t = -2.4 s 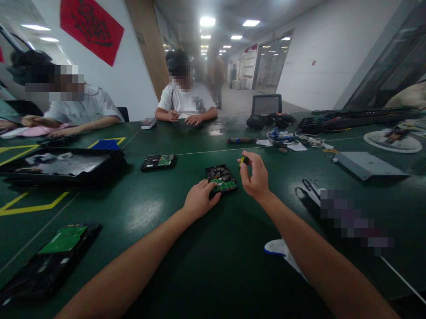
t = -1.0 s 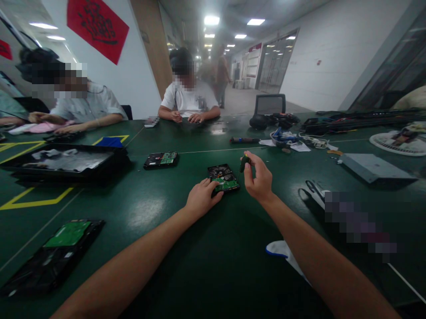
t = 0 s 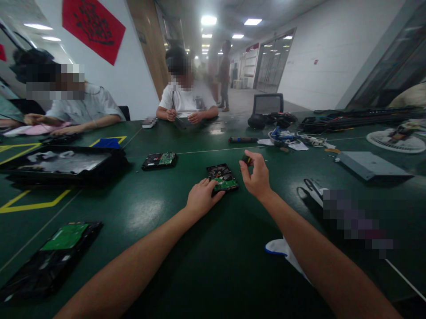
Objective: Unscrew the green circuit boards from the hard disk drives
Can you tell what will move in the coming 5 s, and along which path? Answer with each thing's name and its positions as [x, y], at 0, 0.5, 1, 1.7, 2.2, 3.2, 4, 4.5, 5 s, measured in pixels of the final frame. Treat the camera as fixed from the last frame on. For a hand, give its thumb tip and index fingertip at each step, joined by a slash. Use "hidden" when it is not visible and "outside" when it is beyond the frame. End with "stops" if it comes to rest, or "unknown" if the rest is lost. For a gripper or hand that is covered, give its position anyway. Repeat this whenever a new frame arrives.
black and yellow screwdriver: [246, 159] [241, 162] [241, 158] hidden hidden [241, 164] stops
right hand: [242, 163]/[245, 151] [245, 159]/[241, 153] [234, 158]/[235, 156] [232, 158]/[232, 161] [242, 163]/[236, 164] [242, 165]/[239, 162] [241, 168]/[234, 165] [239, 166]/[236, 165] [240, 162]/[240, 161]

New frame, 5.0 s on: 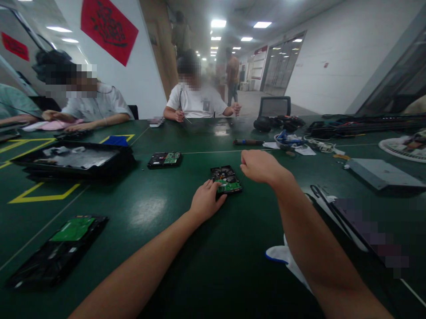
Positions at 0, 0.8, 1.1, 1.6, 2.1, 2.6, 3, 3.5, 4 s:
right hand: [245, 165]/[245, 164] [245, 167]/[241, 165] [245, 167]/[242, 165] [242, 165]/[240, 165] [245, 166]/[243, 164] [243, 167]/[243, 164] [242, 163]/[245, 161] [240, 160]/[241, 158] [237, 154]/[239, 156]

